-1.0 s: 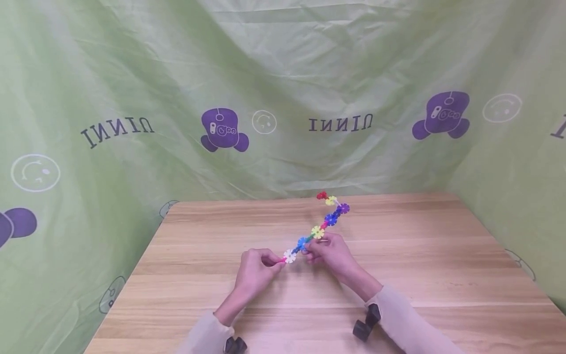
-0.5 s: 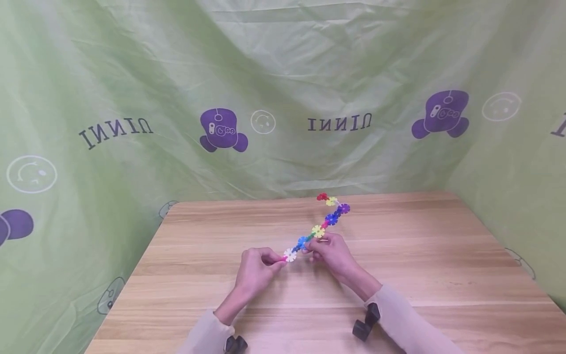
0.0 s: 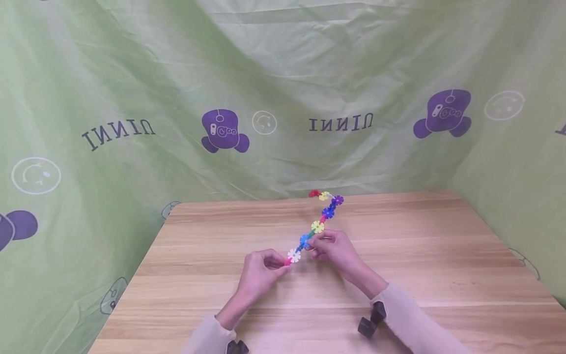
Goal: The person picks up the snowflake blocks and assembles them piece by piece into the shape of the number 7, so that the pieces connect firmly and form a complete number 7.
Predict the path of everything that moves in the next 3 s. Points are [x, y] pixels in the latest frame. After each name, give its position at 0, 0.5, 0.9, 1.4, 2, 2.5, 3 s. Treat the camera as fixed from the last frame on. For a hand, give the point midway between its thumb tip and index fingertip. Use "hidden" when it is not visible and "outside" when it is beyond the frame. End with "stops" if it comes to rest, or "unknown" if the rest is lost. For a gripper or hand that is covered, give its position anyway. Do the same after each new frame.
multicolored snowflake block number 7: [317, 227] [318, 233] [312, 247] [311, 255] stops
left hand: [290, 268] [283, 253] [276, 234] [274, 234] [279, 233] [278, 232] [276, 230]
right hand: [310, 244] [314, 253] [313, 271] [314, 278] [318, 279] [321, 275] [320, 275]

